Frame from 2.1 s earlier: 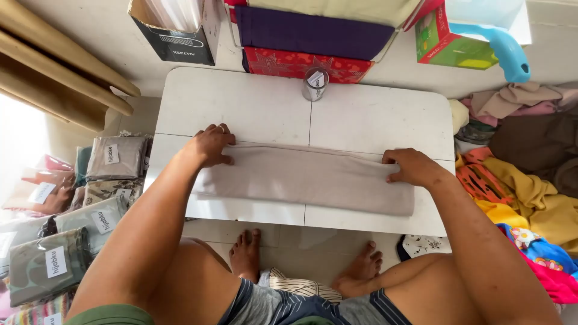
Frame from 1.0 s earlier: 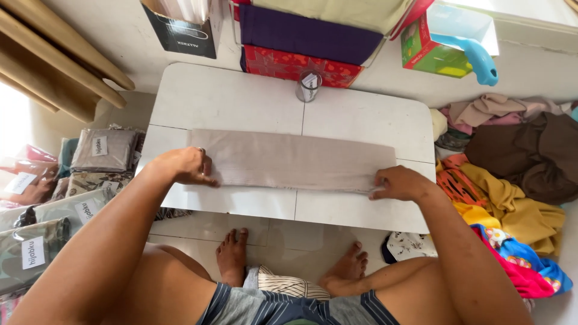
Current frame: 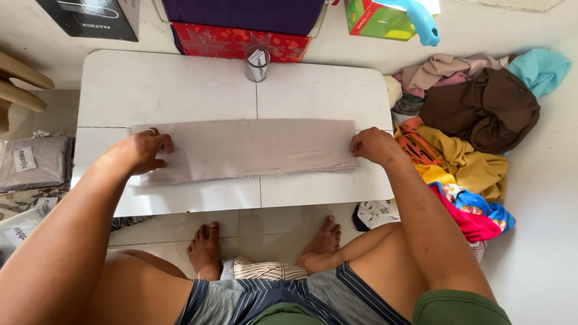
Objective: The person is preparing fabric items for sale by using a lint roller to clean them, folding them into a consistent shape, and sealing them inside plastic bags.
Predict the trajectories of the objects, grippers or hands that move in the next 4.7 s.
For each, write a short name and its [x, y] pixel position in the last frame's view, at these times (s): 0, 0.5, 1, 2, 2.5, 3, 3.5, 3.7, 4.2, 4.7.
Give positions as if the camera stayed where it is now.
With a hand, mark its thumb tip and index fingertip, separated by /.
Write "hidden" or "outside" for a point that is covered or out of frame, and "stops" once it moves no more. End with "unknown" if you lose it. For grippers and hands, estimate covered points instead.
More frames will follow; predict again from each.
folded gray-beige fabric: [248, 148] [248, 153] [254, 150] [248, 148] [250, 148] [248, 147] [230, 158] stops
blue lint roller: [408, 9] [408, 9] outside [360, 138] [373, 139] [321, 131] [260, 139] [212, 136] [184, 137] [202, 142]
left hand: [161, 166]/[167, 150] [160, 153]/[162, 145] [170, 158]/[176, 143] [169, 162]/[171, 149] [168, 161]/[170, 149] [163, 159]/[168, 148] [151, 136]/[151, 124] [152, 127]/[152, 116] [141, 120]/[143, 107] [151, 133]/[149, 118]
right hand: [359, 155]/[356, 154] [423, 51]/[467, 20] [444, 16]/outside [382, 140]/[369, 127] [393, 141]/[380, 128] [342, 135]/[329, 121] [278, 137]/[264, 129] [227, 136]/[213, 128] [195, 135]/[181, 126] [224, 149]/[210, 136]

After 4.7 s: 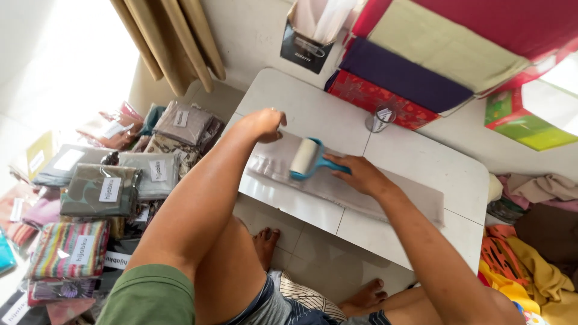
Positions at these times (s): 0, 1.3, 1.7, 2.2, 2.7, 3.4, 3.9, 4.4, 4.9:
folded gray-beige fabric: [336, 183] [347, 176] stops
blue lint roller: [312, 159] [457, 217] [387, 197] [277, 160] [270, 161] [304, 152] [319, 156] [443, 213] [443, 212]
left hand: [280, 135]/[282, 124] [262, 169]/[272, 160] [243, 158]/[250, 163] [269, 129]/[277, 130] [274, 131]/[281, 130] [273, 125]/[279, 120] [274, 160]/[278, 143] [268, 163]/[281, 145] [261, 161]/[277, 143]
right hand: [333, 171]/[325, 156] [479, 229]/[470, 215] [407, 207]/[397, 194] [293, 168]/[285, 155] [284, 167]/[278, 156] [320, 158]/[314, 148] [341, 167]/[330, 153] [468, 225]/[459, 210] [469, 226]/[456, 209]

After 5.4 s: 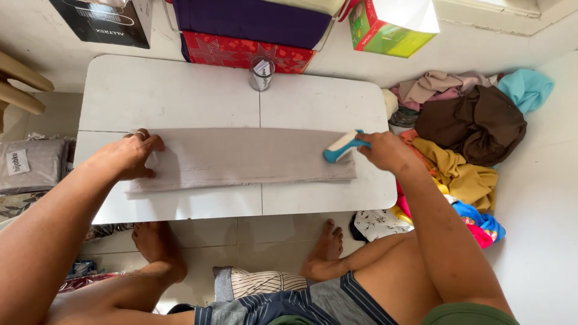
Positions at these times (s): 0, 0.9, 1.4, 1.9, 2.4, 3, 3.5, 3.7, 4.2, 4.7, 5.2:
folded gray-beige fabric: [244, 157] [244, 157] [244, 157] [244, 157] [244, 157] [244, 157] [244, 157] [244, 157] [244, 157] [244, 157] [255, 151]
blue lint roller: [344, 145] [288, 155] [357, 158] [253, 161] [158, 165] [161, 140] [355, 151] [366, 152] [415, 1] [408, 23] [408, 23]
left hand: [147, 176]/[158, 148] [143, 175]/[156, 146] [128, 174]/[134, 150] [131, 133]/[138, 122] [127, 126]/[133, 120] [136, 143]/[144, 122] [152, 161]/[151, 141] [149, 154]/[153, 137] [150, 160]/[164, 143] [165, 148]/[171, 127] [242, 122]/[246, 101]
right hand: [363, 148]/[359, 138] [311, 160]/[298, 146] [373, 162]/[365, 152] [263, 165]/[250, 157] [164, 169]/[153, 159] [178, 147]/[162, 133] [375, 153]/[361, 143] [389, 151]/[376, 140] [440, 26]/outside [353, 111]/[363, 110] [337, 141]/[349, 136]

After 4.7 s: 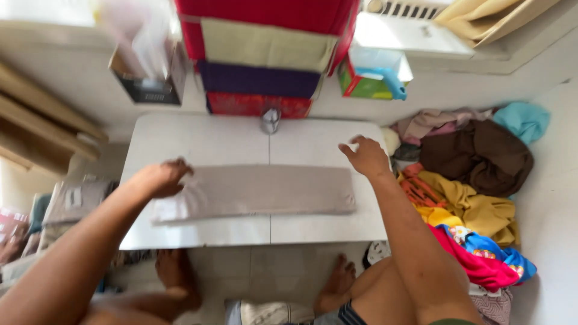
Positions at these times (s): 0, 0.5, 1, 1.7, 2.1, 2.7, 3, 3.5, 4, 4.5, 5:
blue lint roller: [381, 77] [381, 77] [381, 77] [381, 77] [381, 77] [381, 77] [381, 77] [381, 77] [369, 59] [290, 176] [232, 175]
left hand: [182, 186]/[188, 168] [245, 160]/[249, 143] [279, 167]/[273, 149] [257, 160]/[276, 166] [220, 183]/[213, 177] [262, 196]/[253, 171] [260, 192]/[256, 165] [218, 184]/[214, 163] [231, 169]/[227, 152] [221, 204]/[231, 195] [213, 171]/[219, 170]
right hand: [342, 147]/[352, 146] [334, 174]/[346, 170] [343, 177]/[352, 172] [283, 173]/[284, 161] [272, 170]/[275, 161] [267, 201]/[269, 173] [282, 186]/[278, 153] [385, 87]/[396, 60] [397, 83]/[397, 68] [308, 176]/[301, 166] [248, 175]/[238, 170]

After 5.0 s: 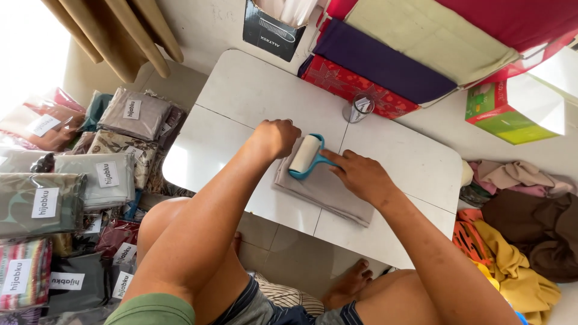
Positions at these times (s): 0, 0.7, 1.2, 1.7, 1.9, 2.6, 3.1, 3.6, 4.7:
blue lint roller: [312, 156] [305, 154] [316, 158] [317, 157] [355, 175] [360, 180] [356, 187] [387, 186] [305, 160]
left hand: [284, 138]/[290, 139] [281, 146]/[287, 136] [282, 146]/[288, 135] [303, 155]/[313, 142] [295, 176]/[308, 151] [301, 181]/[308, 159] [316, 196]/[314, 173] [293, 171]/[305, 161] [287, 156]/[292, 145]
right hand: [335, 166]/[323, 155] [329, 162]/[317, 152] [338, 163]/[324, 152] [340, 168]/[327, 152] [378, 182]/[366, 170] [384, 188]/[371, 173] [382, 199]/[368, 180] [412, 194]/[399, 180] [330, 170]/[318, 156]

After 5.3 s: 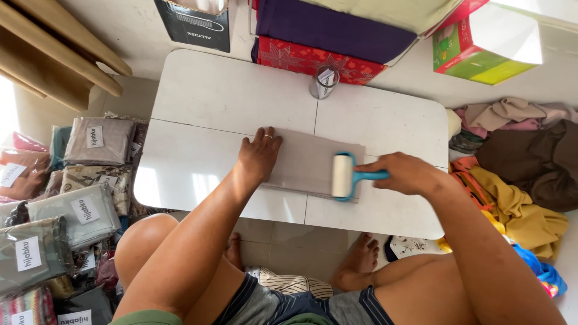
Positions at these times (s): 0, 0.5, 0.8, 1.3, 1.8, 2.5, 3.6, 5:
blue lint roller: [349, 176] [357, 176] [363, 176] [348, 176] [355, 196] [268, 166] [300, 153] [349, 199]
left hand: [265, 156]/[277, 141] [256, 178]/[275, 137] [259, 179]/[277, 138] [261, 178]/[276, 140] [257, 164]/[273, 140] [258, 150]/[264, 125] [273, 137]/[270, 131] [270, 162]/[270, 148]
right hand: [377, 185]/[358, 171] [383, 184]/[365, 172] [391, 180]/[384, 171] [370, 175]/[372, 174] [376, 189]/[376, 186] [289, 171]/[277, 160] [327, 160]/[315, 146] [377, 196]/[378, 196]

